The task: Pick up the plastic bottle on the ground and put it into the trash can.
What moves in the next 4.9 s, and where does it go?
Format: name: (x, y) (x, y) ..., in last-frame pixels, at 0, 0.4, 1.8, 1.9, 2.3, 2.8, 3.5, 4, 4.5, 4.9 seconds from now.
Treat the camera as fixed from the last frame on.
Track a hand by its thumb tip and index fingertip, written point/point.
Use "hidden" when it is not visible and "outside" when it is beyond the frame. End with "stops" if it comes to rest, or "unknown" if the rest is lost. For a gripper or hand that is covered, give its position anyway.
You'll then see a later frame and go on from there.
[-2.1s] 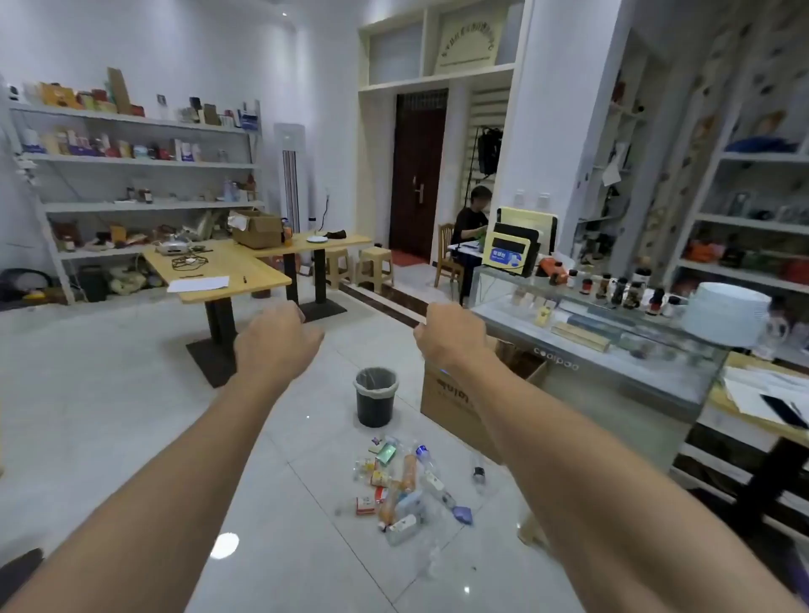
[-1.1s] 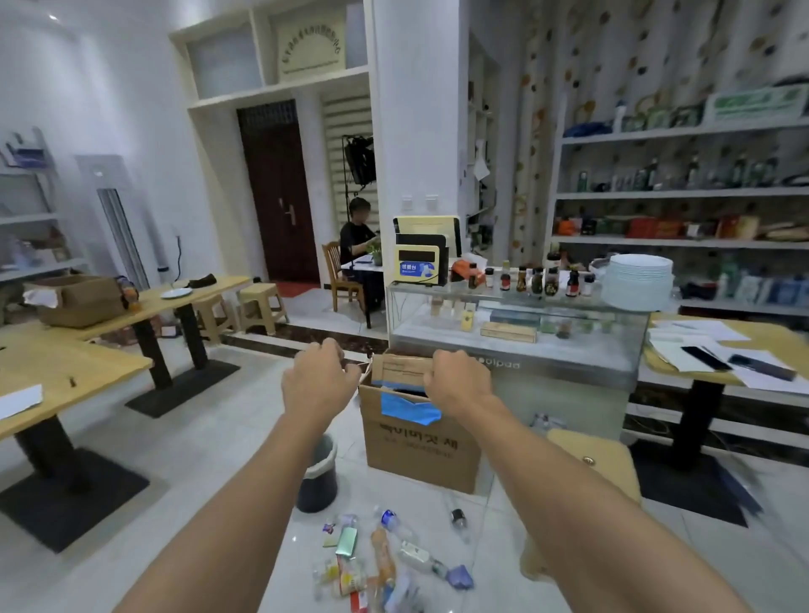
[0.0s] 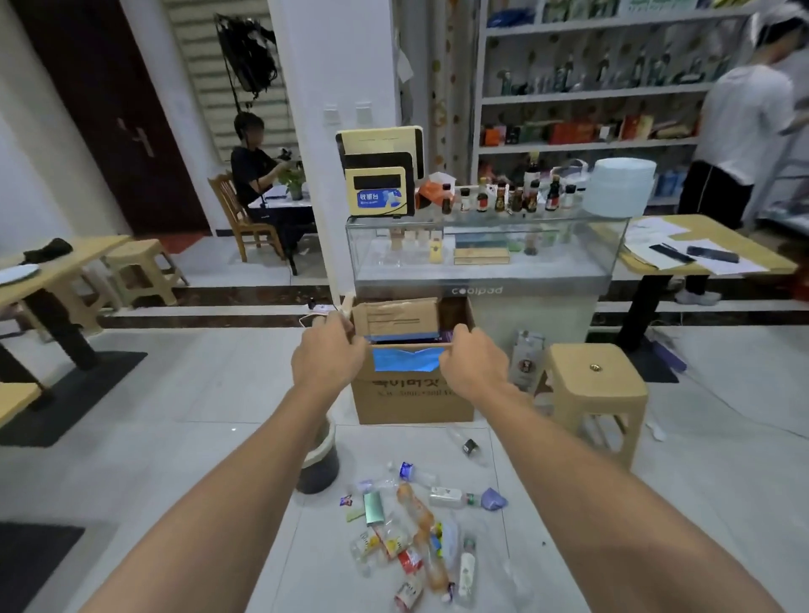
clear C100 drink bottle: (408, 593) (408, 593) (408, 593) (408, 593) (401, 578) (368, 565) (242, 411) (126, 327) (6, 361) (79, 335)
orange-label plastic bottle: (434, 569) (434, 569) (434, 569) (434, 569) (428, 551) (398, 557) (297, 389) (229, 306) (154, 316) (187, 301)
left hand: (357, 333)/(347, 326) (341, 338)/(339, 332) (409, 588)/(395, 567) (416, 590)/(398, 565) (408, 588)/(390, 572) (372, 578)/(356, 556) (244, 425)/(227, 400) (133, 350)/(106, 316) (18, 380)/outside (84, 352)/(62, 327)
right hand: (448, 344)/(456, 340) (425, 347)/(433, 342) (431, 570)/(435, 549) (430, 569)/(434, 545) (420, 573)/(429, 537) (394, 579)/(405, 552) (287, 413)/(307, 385) (204, 324)/(238, 298) (128, 336)/(159, 306) (163, 320)/(191, 298)

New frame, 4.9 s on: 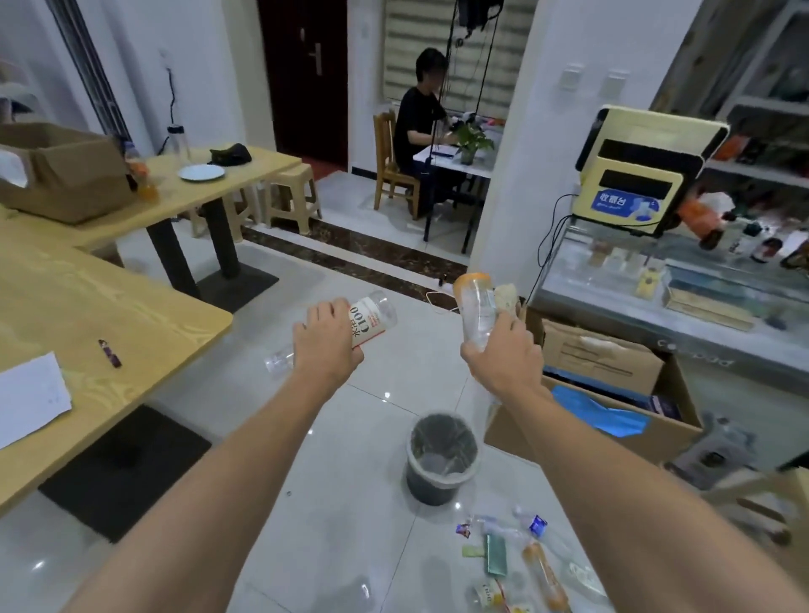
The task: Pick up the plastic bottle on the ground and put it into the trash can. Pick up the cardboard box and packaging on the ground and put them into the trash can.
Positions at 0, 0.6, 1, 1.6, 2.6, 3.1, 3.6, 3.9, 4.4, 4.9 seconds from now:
clear C100 drink bottle: (358, 324) (441, 293) (450, 334) (438, 341) (442, 460) (434, 462) stops
orange-label plastic bottle: (477, 313) (522, 301) (506, 343) (482, 344) (453, 445) (446, 448) (453, 456) stops
left hand: (360, 350)/(344, 309) (437, 308)/(434, 279) (441, 344)/(443, 320) (431, 340)/(434, 323) (439, 458)/(435, 448) (432, 437)/(436, 427) (441, 439)/(444, 433) (444, 430)/(441, 424) (507, 469)/(509, 464) (502, 513)/(507, 504)
right hand: (464, 341)/(499, 318) (508, 324)/(538, 311) (493, 361)/(520, 353) (467, 354)/(493, 351) (443, 449)/(460, 448) (439, 458)/(456, 451) (452, 443)/(455, 443) (485, 454)/(488, 453) (547, 534)/(559, 535) (539, 558)/(552, 557)

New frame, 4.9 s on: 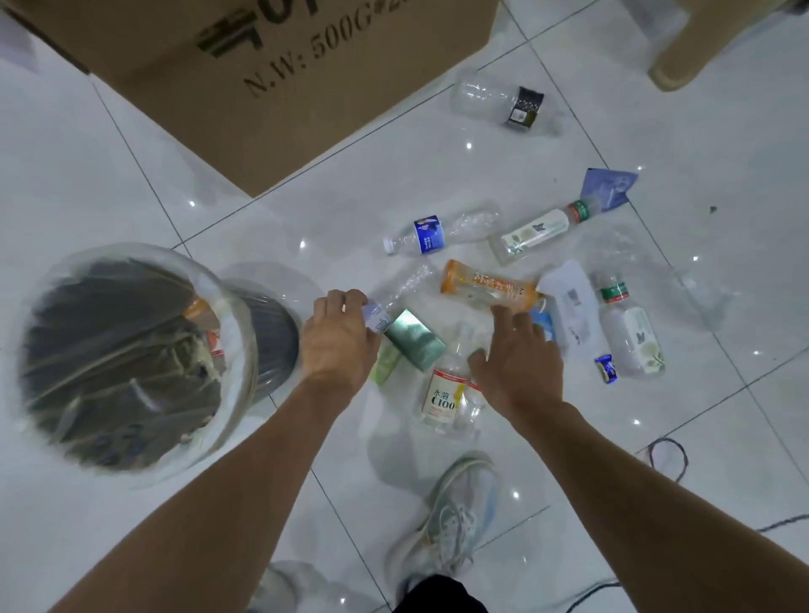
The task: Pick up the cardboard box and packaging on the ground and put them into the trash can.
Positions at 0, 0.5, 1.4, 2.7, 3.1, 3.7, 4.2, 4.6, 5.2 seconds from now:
clear bottle with lavender label: (398, 293) (398, 293) (367, 311) (14, 342) (162, 323) (170, 367) stops
small green cardboard box: (415, 339) (415, 339) (407, 331) (184, 292) (208, 320) (185, 312) (236, 373) stops
left hand: (366, 329)/(360, 300) (396, 307)/(371, 279) (370, 341)/(342, 313) outside (160, 360)/(106, 336) (36, 384)/(35, 362) (84, 385)/(57, 362) (228, 339)/(227, 301) (374, 369)/(364, 345)
right hand: (482, 343)/(497, 306) (432, 336)/(442, 301) (413, 356)/(416, 305) (115, 347)/(154, 254) (150, 370)/(170, 287) (115, 355)/(148, 301) (178, 355)/(190, 322) (358, 366)/(368, 322) (434, 380)/(442, 341)

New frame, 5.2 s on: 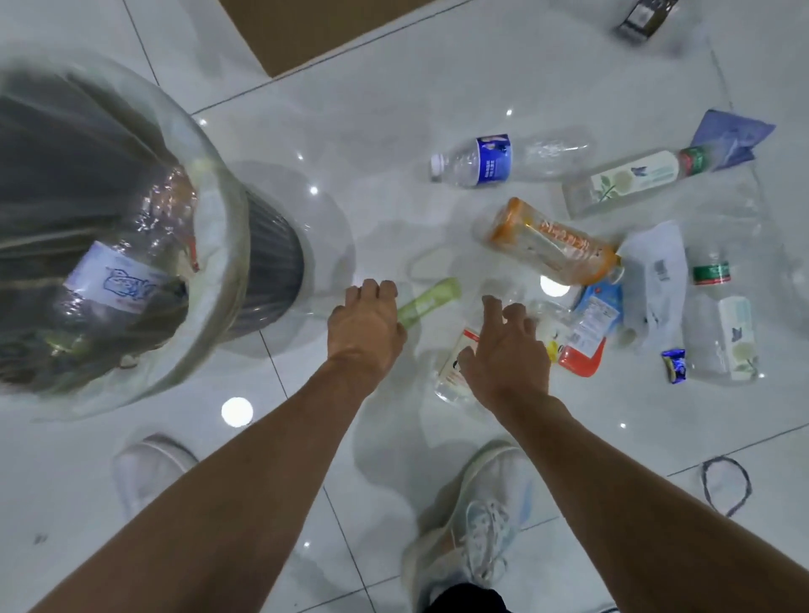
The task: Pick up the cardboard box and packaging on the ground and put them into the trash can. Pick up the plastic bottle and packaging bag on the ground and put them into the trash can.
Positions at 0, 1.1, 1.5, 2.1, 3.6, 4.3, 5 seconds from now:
light green wrapper: (427, 301) (396, 302) (351, 262) outside (140, 199) stops
clear C100 drink bottle: (463, 363) (450, 347) (435, 266) outside (132, 271) stops
left hand: (397, 318)/(388, 286) (380, 328)/(365, 291) (289, 321)/(272, 283) outside outside (395, 262)/(389, 221) (572, 350)/(513, 310)
right hand: (473, 344)/(492, 296) (441, 359)/(480, 282) (423, 323)/(483, 167) outside (2, 238)/(64, 172) (627, 320)/(654, 273) (615, 304)/(627, 259)

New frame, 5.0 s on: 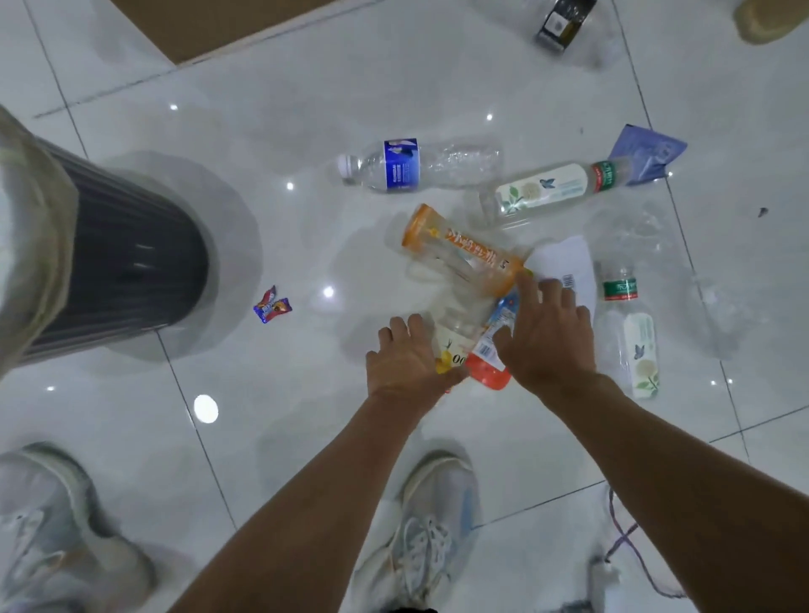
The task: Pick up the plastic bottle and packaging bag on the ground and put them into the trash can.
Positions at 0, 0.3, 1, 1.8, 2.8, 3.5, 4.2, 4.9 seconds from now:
clear C100 drink bottle: (453, 345) (425, 333) (330, 318) outside hidden hidden hidden hidden
orange-label plastic bottle: (465, 252) (455, 249) (414, 275) (34, 39) outside outside stops
left hand: (470, 364)/(418, 320) (434, 366)/(405, 318) (339, 341)/(315, 287) outside outside outside (17, 221)/(35, 155) (417, 324)/(412, 289)
right hand: (508, 319)/(524, 273) (494, 295)/(503, 236) (404, 314)/(435, 273) outside outside outside (257, 306)/(326, 238) (555, 332)/(591, 294)

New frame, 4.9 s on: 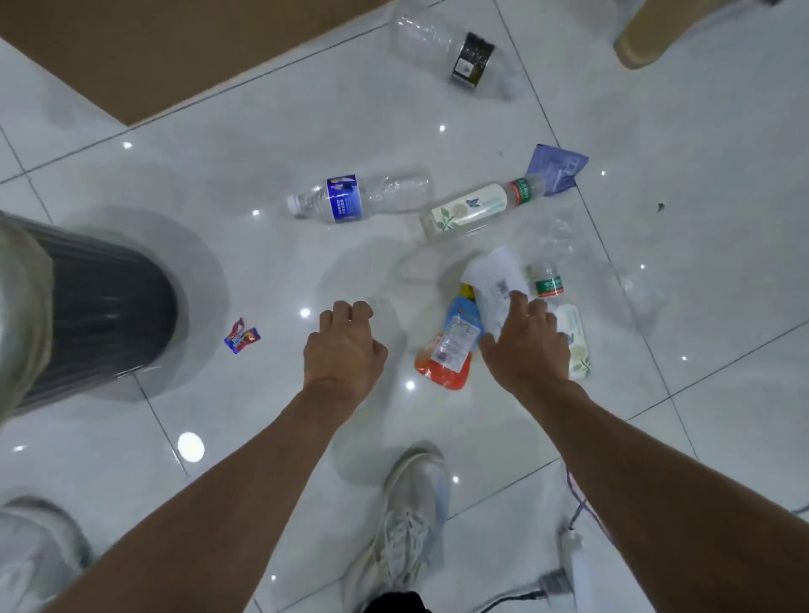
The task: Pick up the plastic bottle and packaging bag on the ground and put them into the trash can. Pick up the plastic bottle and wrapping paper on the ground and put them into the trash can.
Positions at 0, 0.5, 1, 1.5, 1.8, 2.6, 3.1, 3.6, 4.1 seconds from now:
blue and red spouted pouch: (454, 341) (463, 332) (411, 320) (310, 336) (198, 303) outside outside outside hidden
white wrapping paper: (497, 283) (497, 283) (489, 280) (395, 310) (347, 288) outside outside outside outside
left hand: (371, 339)/(364, 308) (470, 343)/(436, 315) (414, 340)/(391, 324) (321, 357)/(289, 345) (212, 340)/(175, 323) outside outside outside outside
right hand: (488, 332)/(515, 296) (477, 330)/(506, 270) (496, 324)/(503, 265) (426, 326)/(419, 306) (389, 300)/(387, 284) outside outside outside outside

